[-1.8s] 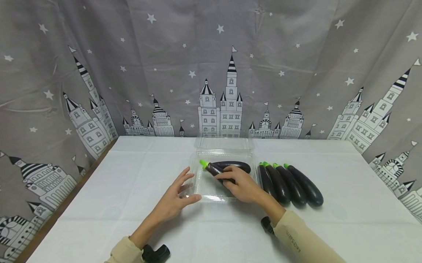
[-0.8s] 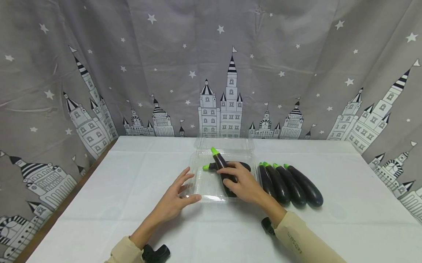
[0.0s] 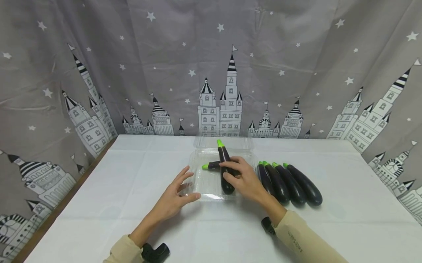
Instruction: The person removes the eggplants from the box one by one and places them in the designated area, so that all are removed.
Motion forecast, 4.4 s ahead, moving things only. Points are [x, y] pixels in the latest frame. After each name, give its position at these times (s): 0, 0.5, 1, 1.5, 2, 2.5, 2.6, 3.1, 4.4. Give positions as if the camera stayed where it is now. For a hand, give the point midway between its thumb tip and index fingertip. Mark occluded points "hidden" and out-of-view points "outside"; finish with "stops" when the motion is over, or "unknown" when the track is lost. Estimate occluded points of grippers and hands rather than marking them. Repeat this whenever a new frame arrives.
dark purple eggplant with green stem: [226, 168] [227, 165] [230, 161] [243, 167] [256, 172] [272, 173] [275, 173] [291, 172] [326, 176]
right hand: [214, 170] [216, 166] [219, 163] [232, 169] [244, 174] [260, 175] [263, 175] [279, 174] [313, 175]

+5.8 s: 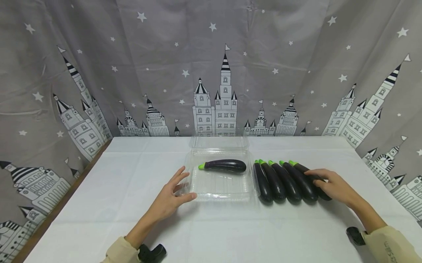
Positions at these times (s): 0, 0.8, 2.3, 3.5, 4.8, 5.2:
right hand: [300, 177] [303, 178] [303, 176] [268, 179] [219, 173] [215, 166]

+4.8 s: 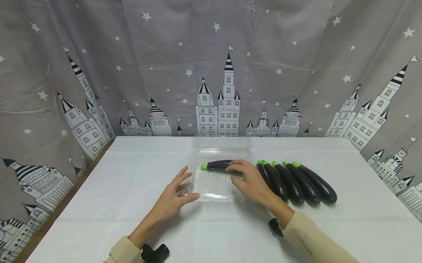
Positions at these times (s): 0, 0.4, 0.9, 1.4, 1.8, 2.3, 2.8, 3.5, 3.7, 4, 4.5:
dark purple eggplant with green stem: [226, 165] [226, 164] [226, 165] [223, 168] [222, 171] [221, 173] [221, 171] [220, 168] [220, 166] [221, 162] [226, 157]
right hand: [222, 173] [218, 166] [215, 167] [213, 173] [212, 177] [212, 178] [212, 176] [210, 172] [209, 169] [211, 166] [216, 161]

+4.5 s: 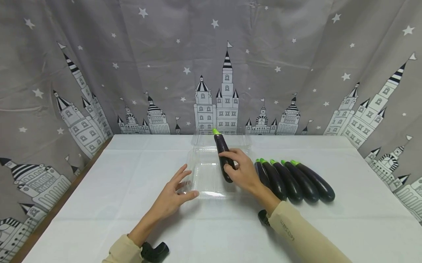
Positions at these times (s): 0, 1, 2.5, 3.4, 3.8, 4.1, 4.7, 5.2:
dark purple eggplant with green stem: [225, 156] [234, 162] [272, 169] [299, 173] [313, 171] [321, 168] [331, 172] [330, 174]
right hand: [214, 159] [224, 167] [262, 174] [288, 176] [301, 174] [309, 171] [319, 173] [319, 173]

